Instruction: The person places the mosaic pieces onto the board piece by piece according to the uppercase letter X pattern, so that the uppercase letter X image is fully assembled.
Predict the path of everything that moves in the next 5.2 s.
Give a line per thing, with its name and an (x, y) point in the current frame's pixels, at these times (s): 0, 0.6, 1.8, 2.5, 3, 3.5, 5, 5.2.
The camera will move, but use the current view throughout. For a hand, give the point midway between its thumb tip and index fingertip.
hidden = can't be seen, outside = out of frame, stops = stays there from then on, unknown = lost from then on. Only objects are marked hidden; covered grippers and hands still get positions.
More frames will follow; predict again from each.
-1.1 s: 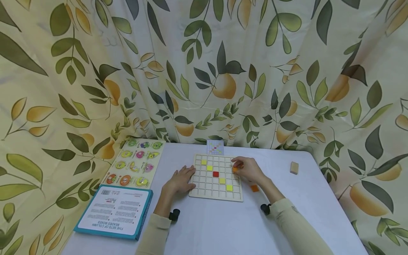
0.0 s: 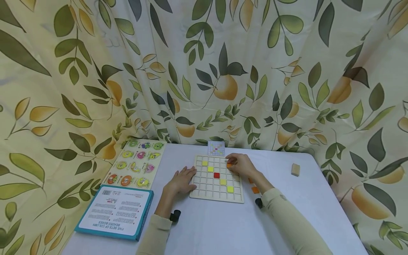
orange square mosaic tile: (251, 181) (251, 181) (251, 181) (253, 178) (249, 174) (242, 171) (223, 170) (223, 170)
right hand: (234, 163) (236, 163) (255, 173) (261, 176) (258, 172) (250, 168) (232, 168) (231, 169)

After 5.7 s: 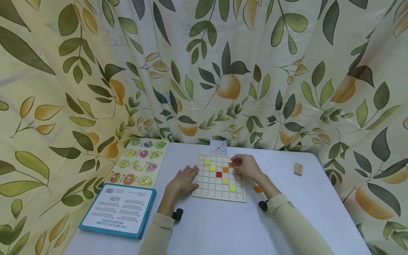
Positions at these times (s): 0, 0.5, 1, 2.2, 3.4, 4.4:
orange square mosaic tile: (245, 166) (245, 166) (245, 167) (235, 167) (214, 174) (212, 179)
right hand: (240, 164) (250, 163) (253, 165) (242, 165) (221, 173) (220, 177)

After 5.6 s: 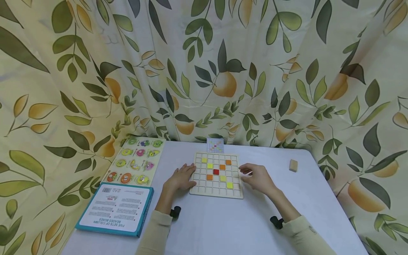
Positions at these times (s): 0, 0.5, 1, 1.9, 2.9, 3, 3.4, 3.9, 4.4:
orange square mosaic tile: (254, 186) (254, 186) (254, 187) (246, 181) (219, 179) (216, 178) (208, 181) (202, 182) (202, 182)
right hand: (247, 173) (261, 182) (262, 186) (254, 178) (226, 176) (224, 176) (215, 178) (209, 179) (211, 180)

